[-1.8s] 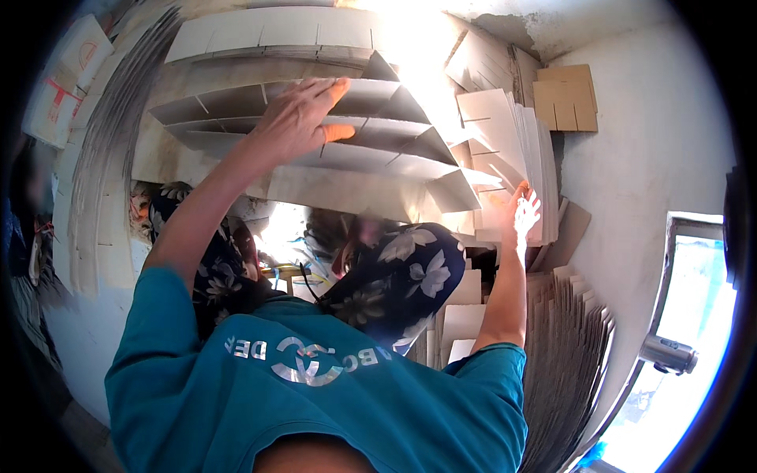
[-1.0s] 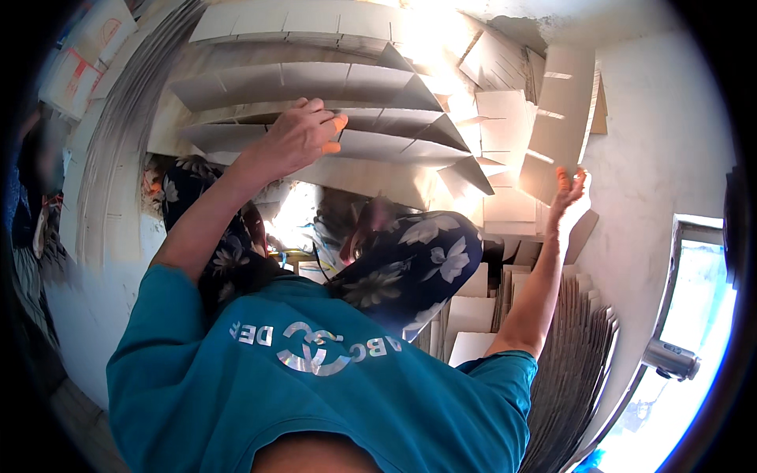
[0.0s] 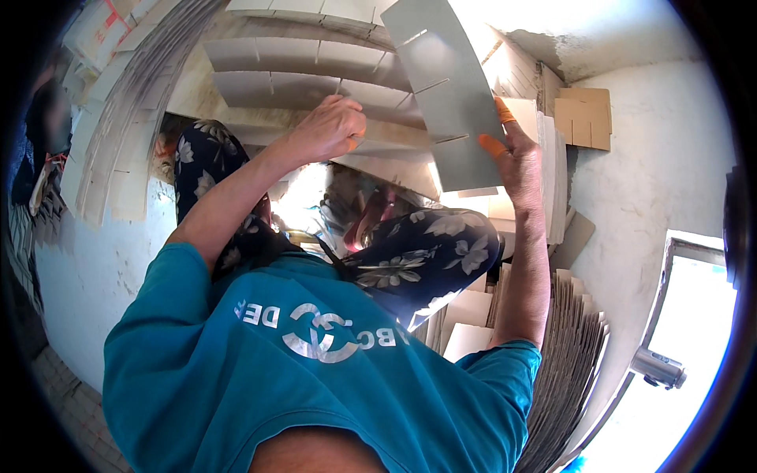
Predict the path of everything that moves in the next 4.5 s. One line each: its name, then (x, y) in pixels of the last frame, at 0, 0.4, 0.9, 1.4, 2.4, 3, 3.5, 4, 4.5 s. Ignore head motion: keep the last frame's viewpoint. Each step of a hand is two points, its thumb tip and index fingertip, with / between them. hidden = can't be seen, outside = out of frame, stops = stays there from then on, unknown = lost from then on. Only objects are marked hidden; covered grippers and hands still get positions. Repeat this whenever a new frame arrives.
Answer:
cardboard divider grid: (343, 101) (344, 95) (340, 97) (342, 91) (362, 100) (327, 89) (328, 90) (327, 85) (333, 83)
short slotted cardboard strip: (446, 95) (439, 90) (420, 95) (397, 81) (407, 80) stops
short slotted cardboard strip: hidden hidden (512, 150) (512, 150) (568, 131) (379, 72) (366, 68) (366, 66) (348, 74)
left hand: (349, 143)/(345, 137) (357, 140)/(349, 131) (338, 53)/(341, 46) (347, 46)/(352, 42) (303, 132)/(306, 101) (312, 140)/(311, 135) (317, 132)/(318, 123) (316, 125)/(308, 125) (320, 124)/(321, 117)
right hand: (492, 141)/(498, 100) (478, 143)/(482, 105) (455, 149)/(463, 112) (433, 154)/(425, 115) (563, 175)/(573, 176) (428, 128)/(438, 85) (417, 125)/(418, 89) (413, 129)/(420, 85) (383, 130)/(380, 88)

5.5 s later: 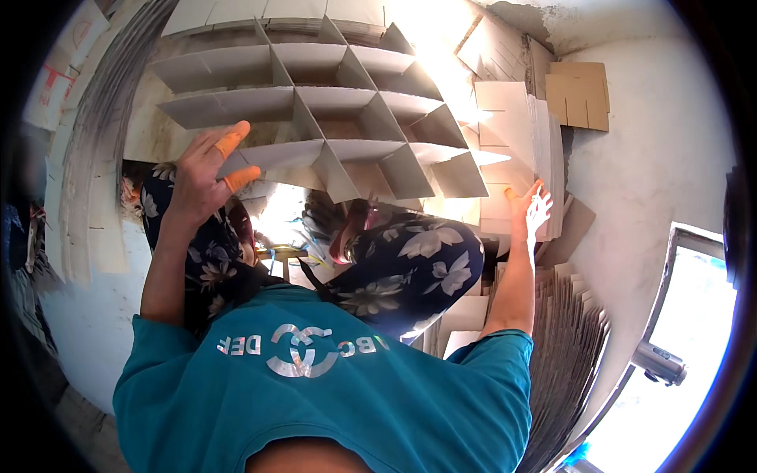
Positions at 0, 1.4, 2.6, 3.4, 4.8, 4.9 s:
cardboard divider grid: (325, 109) (237, 107) (292, 80) (314, 102) hidden hidden
short slotted cardboard strip: (503, 148) (279, 60) (267, 97) (239, 76) hidden hidden
left hand: (255, 170)/(248, 125) (232, 156)/(229, 143) (237, 146)/(235, 135) (269, 129)/(274, 68) (135, 94)/(133, 69) (174, 82)/(177, 56)
right hand: (516, 189)/(542, 182) (297, 121)/(291, 51) (273, 131)/(255, 79) (371, 74)/(406, 44) (525, 201)/(542, 196) (517, 197)/(549, 193)

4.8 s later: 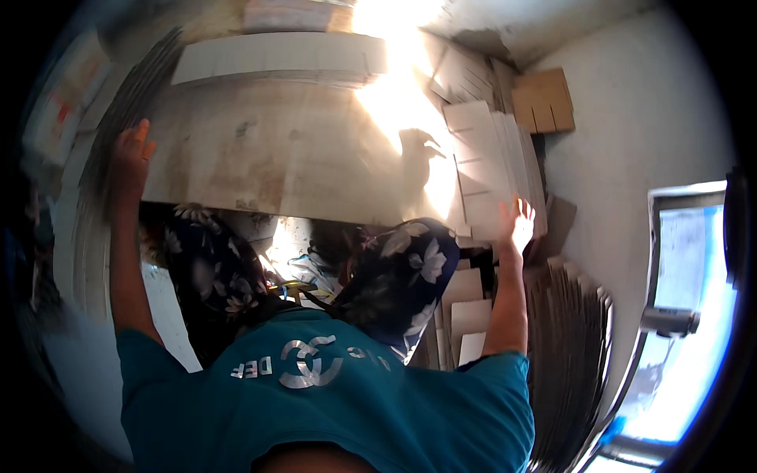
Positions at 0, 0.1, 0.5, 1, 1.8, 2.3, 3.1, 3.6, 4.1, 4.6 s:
short slotted cardboard strip: (477, 166) (477, 166) (477, 166) (500, 147) (457, 88) (468, 78) (463, 87) (449, 91) (436, 89) (439, 93)
long slotted cardboard strip: (290, 53) (290, 53) (290, 53) (286, 55) (293, 55) (305, 112) (304, 116) (318, 153) (322, 148) (325, 148)
long slotted cardboard strip: hidden hidden hidden hidden hidden (306, 52) (306, 52) (306, 52) (284, 59) (308, 69)
left hand: (147, 145)/(145, 121) (184, 134)/(186, 111) (294, 102)/(298, 80) (328, 75)/(326, 58) (332, 65)/(343, 57) (358, 107)/(361, 106) (373, 134)/(379, 127) (378, 129)/(376, 101) (326, 71)/(321, 68) (353, 71)/(372, 56)
right hand: (502, 204)/(517, 196) (496, 202)/(523, 192) (497, 200)/(522, 188) (511, 189)/(516, 204) (450, 138)/(463, 132) (436, 142)/(448, 135) (437, 126)/(449, 125) (429, 141)/(427, 128) (426, 147)/(420, 126) (425, 146)/(420, 130)

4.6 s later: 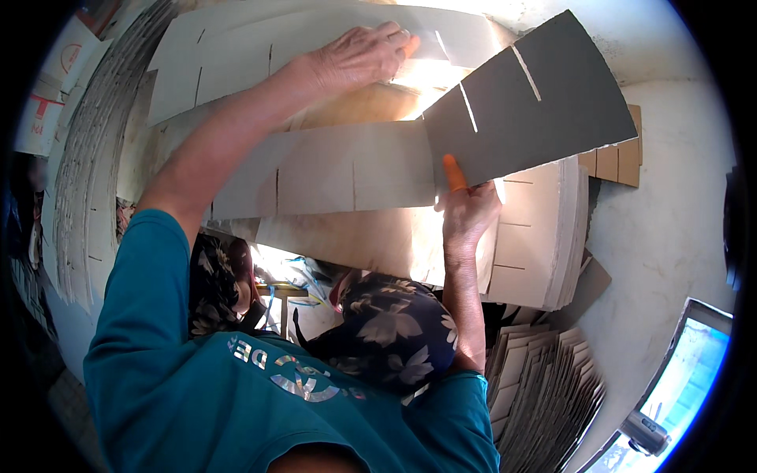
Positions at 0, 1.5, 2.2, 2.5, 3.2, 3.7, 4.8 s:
short slotted cardboard strip: (497, 118) (504, 137) (491, 131) (493, 130) (433, 153) (443, 194) (443, 194)
long slotted cardboard strip: (319, 169) (326, 219) (333, 219) (330, 228) (305, 213) (307, 247) (307, 247)
long slotted cardboard strip: (307, 53) (341, 160) (338, 158) (335, 166) (310, 167) (306, 173) (291, 226)
long slotted cardboard strip: hidden (287, 31) (306, 16) (289, 20) (263, 126) (267, 128) (214, 153)
short slotted cardboard strip: (526, 231) (526, 231) (526, 231) (526, 231) (526, 231) (526, 231) (619, 238)
left hand: (381, 59)/(411, 41) (352, 45)/(344, 39) (406, 30)/(440, 8) (421, 40)/(448, 19) (378, 127)/(382, 92) (354, 148)/(354, 78) (301, 218)/(312, 195)
right hand: (461, 185)/(458, 160) (503, 181)/(511, 177) (486, 178)/(490, 168) (485, 174)/(490, 179) (445, 155)/(449, 145) (530, 238)/(563, 235) (589, 262)/(593, 271)

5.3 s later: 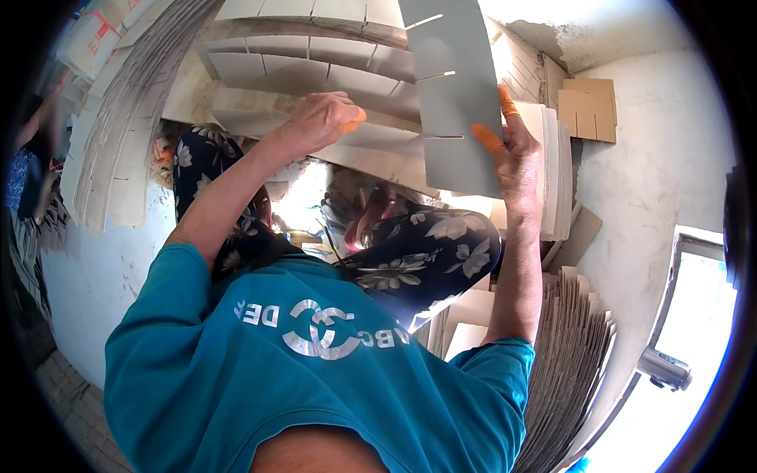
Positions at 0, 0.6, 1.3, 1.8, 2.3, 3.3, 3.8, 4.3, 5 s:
long slotted cardboard strip: (319, 50) (319, 50) (319, 50) (319, 50) (319, 50) (316, 51) (306, 42) stops
short slotted cardboard strip: (455, 89) (437, 90) (415, 83) (403, 82) (398, 88) (403, 94) (420, 109) stops
short slotted cardboard strip: (521, 157) (521, 157) (521, 157) (521, 157) (521, 157) (521, 157) (521, 157) (542, 169) (396, 65)
left hand: (354, 125)/(359, 118) (352, 118)/(359, 115) (361, 115)/(365, 109) (361, 114)/(364, 107) (363, 105)/(363, 94) (344, 48)/(345, 42) (298, 58)/(310, 29) (282, 81)/(289, 54) (304, 125)/(309, 110)
right hand: (476, 130)/(500, 91) (464, 125)/(478, 87) (439, 115)/(439, 82) (434, 119)/(428, 81) (424, 136)/(427, 94) (436, 125)/(430, 112) (519, 206)/(550, 199) (545, 195)/(551, 215) (447, 110)/(464, 125)

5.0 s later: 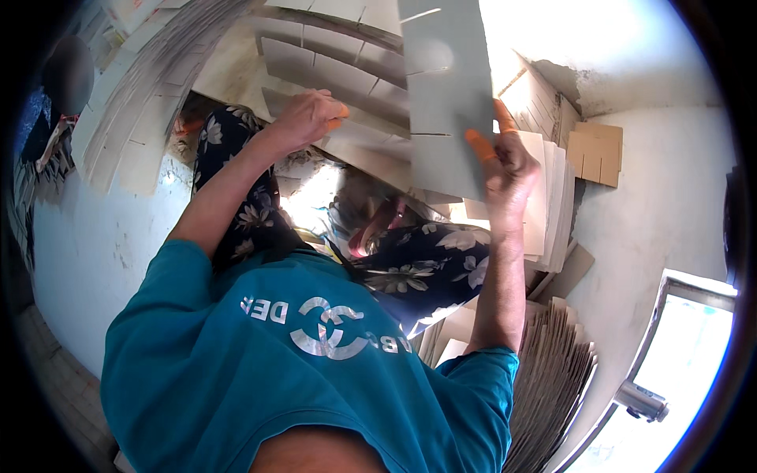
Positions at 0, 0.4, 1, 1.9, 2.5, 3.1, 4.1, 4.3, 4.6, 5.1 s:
short slotted cardboard strip: (490, 150) (490, 150) (490, 150) (490, 150) (490, 150) (490, 150) (490, 150) (490, 150) (490, 150) (449, 102)
long slotted cardboard strip: (361, 132) (364, 131) (361, 131) (374, 134) (388, 145) (388, 145) (345, 122) (343, 119) (365, 129) (374, 138)
long slotted cardboard strip: (361, 83) (361, 83) (361, 83) (361, 83) (361, 83) (361, 83) (361, 83) (361, 83) (361, 83) (378, 88)
long slotted cardboard strip: (349, 47) (349, 47) (349, 47) (349, 47) (349, 47) (349, 47) (349, 47) (349, 47) (349, 47) (376, 53)
short slotted cardboard strip: (454, 131) (454, 131) (454, 131) (454, 131) (454, 131) (454, 131) (454, 131) (454, 131) (454, 131) (412, 94)
short slotted cardboard strip: (450, 89) (417, 83) (403, 80) (387, 93) (390, 109) (390, 109) (390, 109) (390, 109) (390, 109) (378, 87)
short slotted cardboard strip: (530, 201) (530, 201) (530, 201) (530, 201) (530, 201) (586, 174) (348, 48) (338, 53) (330, 73) (302, 43)
left hand: (337, 125)/(345, 113) (342, 116)/(343, 112) (346, 116)/(349, 108) (338, 109)/(344, 101) (334, 119)/(349, 89) (309, 106)/(320, 76) (308, 95)/(310, 90) (308, 96)/(310, 94) (313, 95)/(317, 90) (340, 92)/(358, 41)
right hand: (477, 136)/(491, 151) (448, 119)/(459, 122) (435, 116)/(456, 122) (414, 107)/(410, 96) (539, 204)/(561, 200) (574, 208)/(582, 214) (396, 85)/(399, 44) (382, 91)/(384, 65) (353, 104)/(352, 85) (446, 88)/(470, 83)

